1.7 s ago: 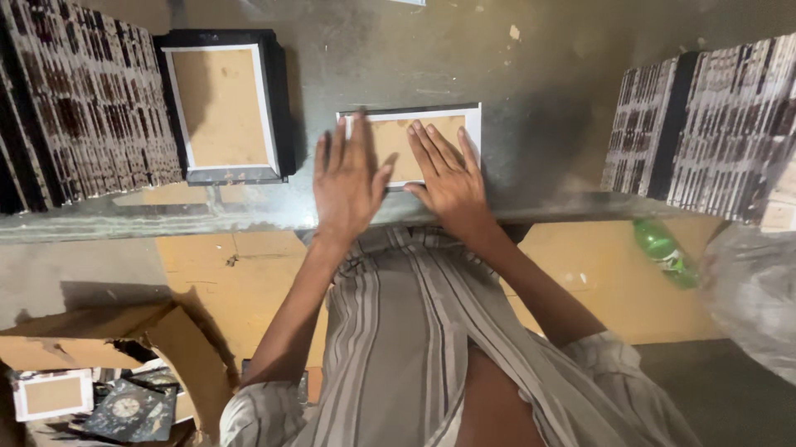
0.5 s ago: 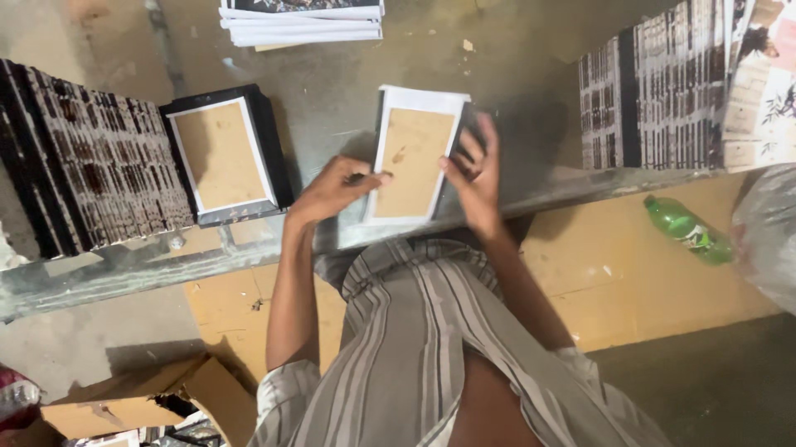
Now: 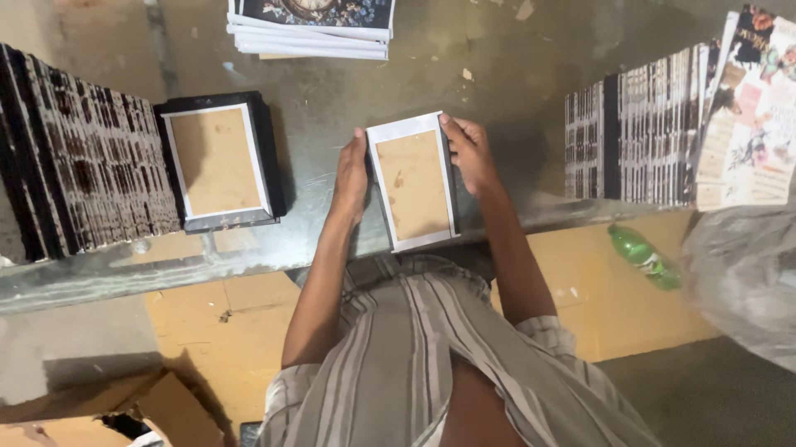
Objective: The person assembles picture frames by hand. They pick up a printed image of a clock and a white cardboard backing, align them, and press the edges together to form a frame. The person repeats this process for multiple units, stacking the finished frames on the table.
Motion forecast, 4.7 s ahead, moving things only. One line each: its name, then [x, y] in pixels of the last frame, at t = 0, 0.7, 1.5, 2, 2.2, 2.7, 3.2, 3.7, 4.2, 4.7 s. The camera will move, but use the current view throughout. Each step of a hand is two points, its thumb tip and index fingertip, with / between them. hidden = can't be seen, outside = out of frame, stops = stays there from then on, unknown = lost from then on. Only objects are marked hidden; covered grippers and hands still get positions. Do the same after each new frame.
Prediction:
cardboard panel wrapped in clock print: [413, 183] [403, 183] [402, 193] [401, 190] [398, 189] [394, 194] [393, 193] [392, 193] [448, 151] [409, 170]
left hand: [357, 132]/[372, 135] [369, 140]/[376, 138] [386, 175]/[387, 138] [384, 138]/[387, 123] [387, 61]/[385, 52] [431, 78]/[434, 43] [422, 70]/[423, 59] [394, 126]/[398, 119] [380, 184]/[385, 176] [364, 141]/[383, 150]
right hand: [447, 119]/[432, 128] [427, 131]/[425, 127] [411, 179]/[415, 133] [411, 179]/[409, 141] [410, 176]/[408, 144] [402, 178]/[453, 126] [391, 205]/[452, 147] [403, 214]/[470, 168] [448, 184]/[454, 164] [431, 172]/[424, 168]

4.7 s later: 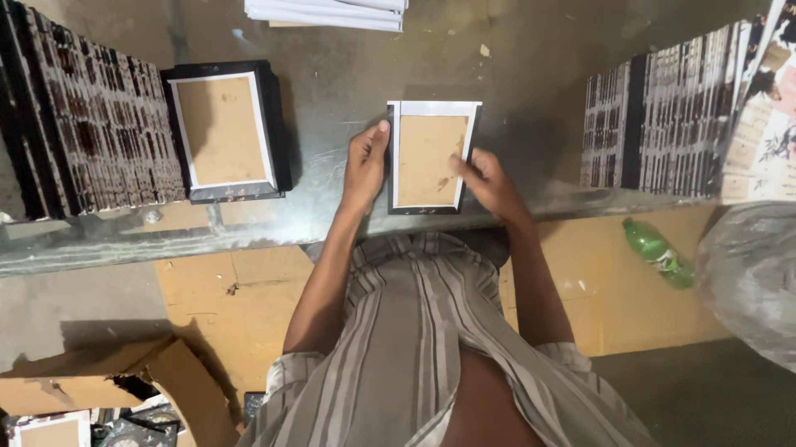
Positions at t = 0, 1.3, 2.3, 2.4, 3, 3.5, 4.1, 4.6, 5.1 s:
cardboard panel wrapped in clock print: [432, 158] [423, 170] [415, 176] [413, 178] [416, 187] [406, 181] [312, 115] [183, 132] [205, 133]
left hand: [389, 126]/[407, 136] [398, 126]/[401, 120] [398, 133]/[400, 137] [378, 73]/[392, 65] [450, 52]/[447, 34] [456, 66]/[460, 53] [306, 140]/[316, 100] [258, 180]/[225, 147] [372, 20]/outside
right hand: [453, 160]/[446, 157] [458, 139]/[456, 125] [429, 166]/[423, 134] [428, 165]/[424, 134] [426, 169]/[502, 119] [419, 178]/[500, 126] [441, 188]/[496, 157] [449, 187]/[477, 158] [451, 175]/[478, 150]

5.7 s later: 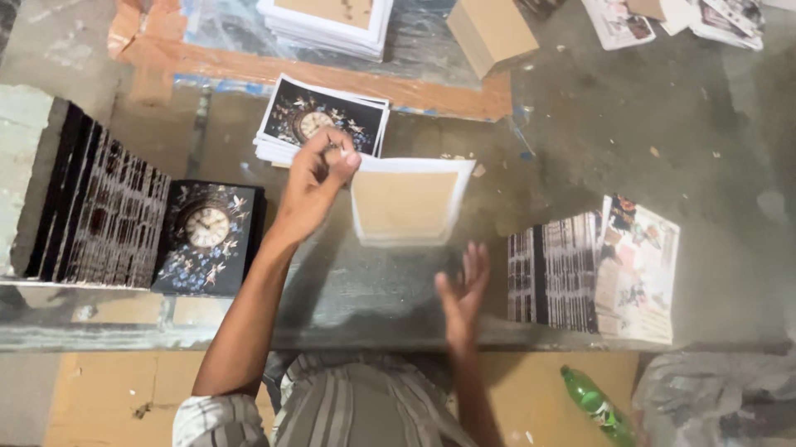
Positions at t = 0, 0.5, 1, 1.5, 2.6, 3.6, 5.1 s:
cardboard panel wrapped in clock print: [405, 201] [413, 242] [446, 229] [414, 293] [393, 343] [383, 265] [376, 271]
left hand: [360, 155]/[354, 156] [362, 184]/[347, 158] [377, 265]/[389, 226] [371, 280]/[398, 256] [363, 329]/[395, 313] [363, 263]/[378, 235] [375, 239]/[353, 233]
right hand: [434, 277]/[467, 249] [432, 257]/[432, 251] [454, 261]/[452, 254] [478, 261]/[468, 267] [433, 336]/[437, 305] [419, 254]/[415, 242] [376, 299]/[439, 236]

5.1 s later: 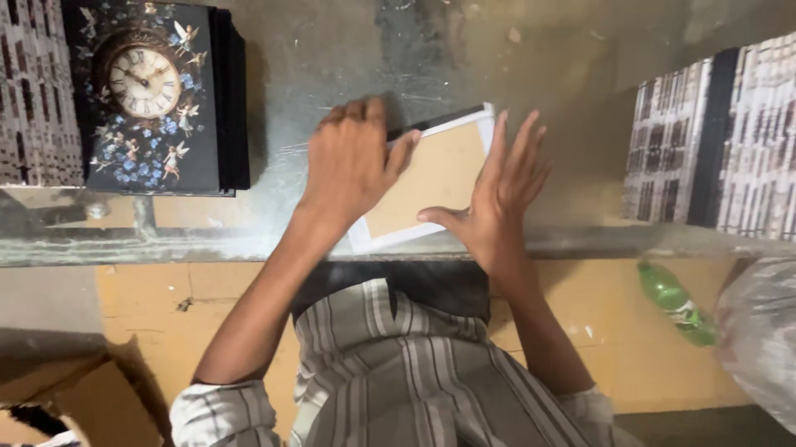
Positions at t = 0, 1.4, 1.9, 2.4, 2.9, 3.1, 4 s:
cardboard panel wrapped in clock print: [417, 181] [447, 185] [439, 189] [442, 181] [462, 211] [455, 216] [447, 215]
left hand: [410, 130]/[376, 124] [413, 180]/[437, 142] [423, 184]/[434, 152] [404, 190]/[375, 126] [431, 197]/[431, 193] [429, 143]/[441, 160] [397, 128]/[411, 175]
right hand: [415, 216]/[508, 120] [490, 176]/[485, 156] [470, 204]/[517, 138] [469, 209]/[540, 147] [486, 194]/[543, 131] [497, 172]/[486, 158] [504, 154]/[482, 167]

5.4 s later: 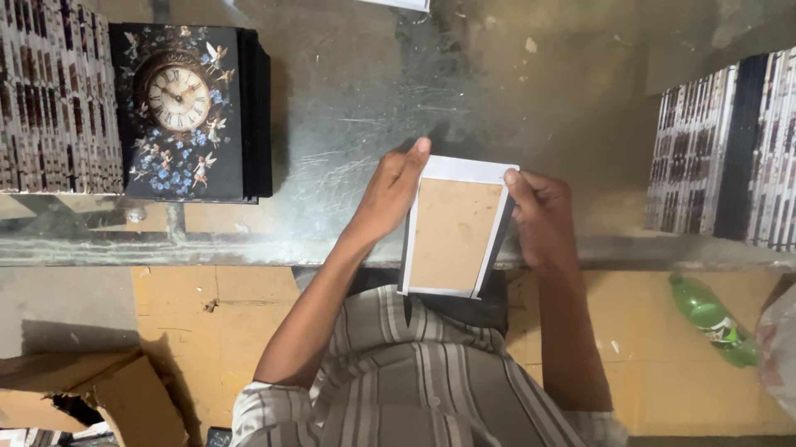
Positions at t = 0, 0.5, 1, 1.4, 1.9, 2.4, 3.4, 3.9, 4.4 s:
cardboard panel wrapped in clock print: [455, 228] [460, 226] [461, 223] [460, 224] [460, 225] [444, 244] [444, 236] [454, 240] [436, 239]
left hand: [425, 142]/[410, 185] [447, 153]/[476, 165] [425, 151]/[440, 182] [434, 164]/[444, 181] [420, 191]/[438, 168] [423, 188]/[427, 153] [490, 132]/[496, 111] [565, 171]/[592, 139] [465, 220]/[456, 203]
right hand: [509, 173]/[493, 187] [516, 170]/[496, 176] [518, 170]/[497, 176] [517, 169]/[495, 175] [517, 172]/[498, 179] [481, 191]/[482, 182] [463, 230]/[476, 188] [471, 230]/[563, 163] [451, 262]/[539, 184]

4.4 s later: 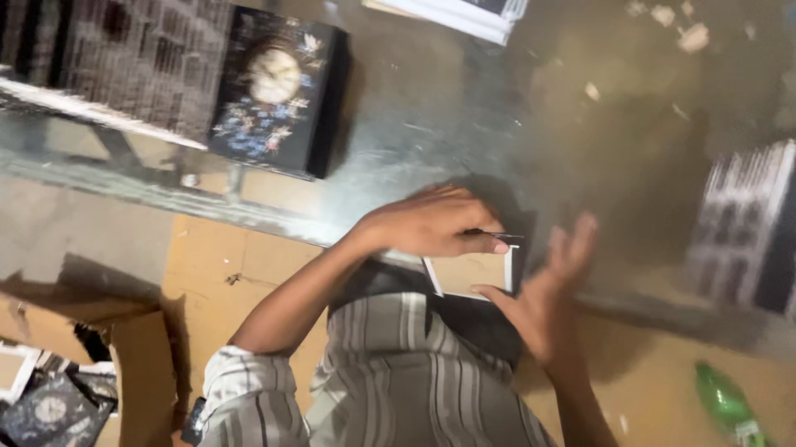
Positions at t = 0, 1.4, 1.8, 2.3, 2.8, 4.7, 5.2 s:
cardboard panel wrapped in clock print: [470, 258] [488, 245] [487, 244] [486, 240] [482, 251] [506, 221] [489, 229]
left hand: [505, 244]/[498, 229] [463, 199]/[477, 193] [459, 194]/[471, 197] [448, 190]/[465, 200] [424, 200]/[453, 195] outside [523, 307]/[510, 187]
right hand: [477, 286]/[580, 228] [551, 219]/[540, 237] [549, 217]/[534, 228] [536, 215]/[569, 194] [567, 232]/[554, 214] [530, 227]/[542, 196] [500, 254]/[537, 209]

